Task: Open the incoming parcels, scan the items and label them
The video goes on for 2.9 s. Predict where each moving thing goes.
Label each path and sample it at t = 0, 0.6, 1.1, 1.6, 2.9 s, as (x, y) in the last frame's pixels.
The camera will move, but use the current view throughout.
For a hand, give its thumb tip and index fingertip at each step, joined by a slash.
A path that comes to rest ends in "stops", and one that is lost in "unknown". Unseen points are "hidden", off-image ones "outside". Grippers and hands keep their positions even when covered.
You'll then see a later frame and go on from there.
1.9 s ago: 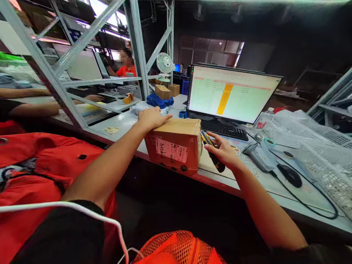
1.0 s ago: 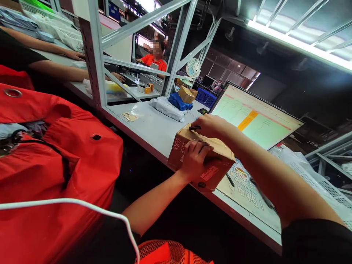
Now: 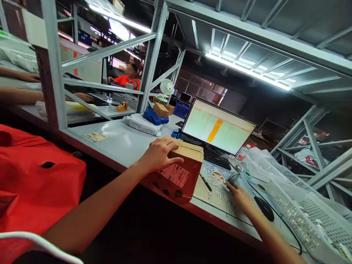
brown cardboard box: (177, 169) (183, 166) (181, 165) (182, 162) (175, 169)
black and yellow utility knife: (221, 174) (248, 198) stops
left hand: (185, 161)/(179, 149) (185, 160)/(175, 150) (187, 160)/(175, 151) (189, 164)/(176, 154) (159, 158)/(165, 161)

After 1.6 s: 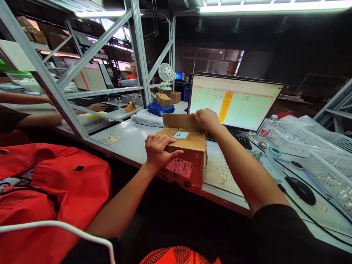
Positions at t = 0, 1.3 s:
brown cardboard box: (183, 152) (176, 160)
left hand: (185, 154)/(174, 145) (146, 155)/(150, 157)
right hand: (192, 116)/(197, 120) (193, 128)/(199, 134)

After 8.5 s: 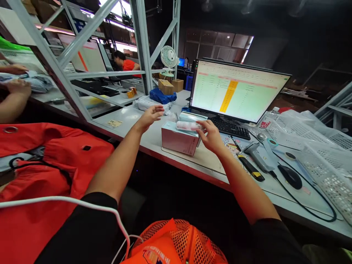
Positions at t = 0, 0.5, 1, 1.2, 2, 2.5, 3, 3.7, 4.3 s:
white and pink tube: (188, 126) (221, 115) (252, 112) (267, 126) (238, 143) (235, 140) (228, 142) stops
clear bubble wrap bag: hidden (167, 110) (223, 130) (242, 137) (238, 144) (235, 139) (229, 140) (229, 139) (232, 139)
left hand: (166, 115)/(165, 110) (170, 105)/(163, 104) (232, 146)/(215, 120) (244, 152)/(230, 125) (231, 112)/(229, 126) (227, 117)/(234, 123) (226, 112)/(232, 118) (170, 109)/(168, 105) (166, 101)/(165, 100)
right hand: (198, 130)/(196, 123) (235, 111)/(237, 104) (279, 109)/(277, 96) (292, 122)/(291, 111) (242, 138)/(247, 137) (233, 141)/(237, 143) (235, 132)/(235, 134) (236, 128)/(236, 129) (245, 124)/(249, 121)

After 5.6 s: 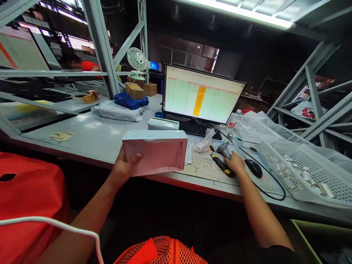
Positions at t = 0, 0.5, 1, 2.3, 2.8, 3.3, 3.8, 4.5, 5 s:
light blue product box: (156, 153) (176, 154) (125, 136) (102, 134) (102, 134) (108, 126) (111, 124) stops
light blue product box: (163, 125) (163, 125) (163, 125) (166, 136) (133, 131) (125, 140) (118, 145) stops
gray barcode scanner: (223, 150) (231, 160) (228, 158) (225, 155) (224, 155) (224, 153) (228, 155) stops
left hand: (141, 152)/(137, 143) (166, 151)/(158, 147) (116, 140)/(109, 133) (166, 136)/(168, 116) (127, 138)/(106, 128) (120, 152)/(90, 142) (162, 140)/(163, 137) (204, 133)/(205, 133) (214, 140)/(215, 136)
right hand: (225, 157)/(231, 154) (231, 173)/(233, 173) (229, 169)/(229, 168) (224, 161)/(230, 158) (224, 161)/(230, 158) (224, 156)/(227, 153) (244, 161)/(246, 156) (249, 165)/(249, 161) (250, 166)/(250, 162)

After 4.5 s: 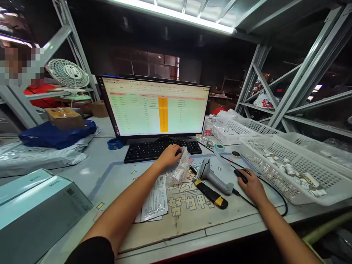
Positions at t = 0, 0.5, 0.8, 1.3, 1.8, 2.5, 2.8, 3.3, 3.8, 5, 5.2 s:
left hand: (180, 154)/(181, 152) (194, 158)/(194, 151) (198, 158)/(195, 154) (156, 149)/(155, 146) (138, 162)/(132, 154) (137, 162)/(132, 154) (137, 162)/(132, 154) (137, 162)/(132, 154) (137, 163)/(132, 154) (190, 151)/(188, 142) (165, 146)/(162, 141)

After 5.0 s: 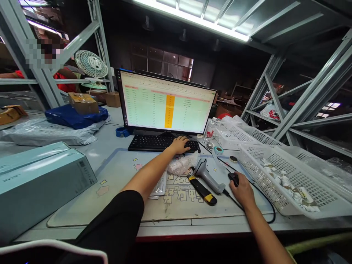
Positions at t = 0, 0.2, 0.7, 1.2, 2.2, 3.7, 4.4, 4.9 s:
left hand: (189, 149)/(189, 141) (166, 141)/(164, 136) (149, 149)/(145, 142) stops

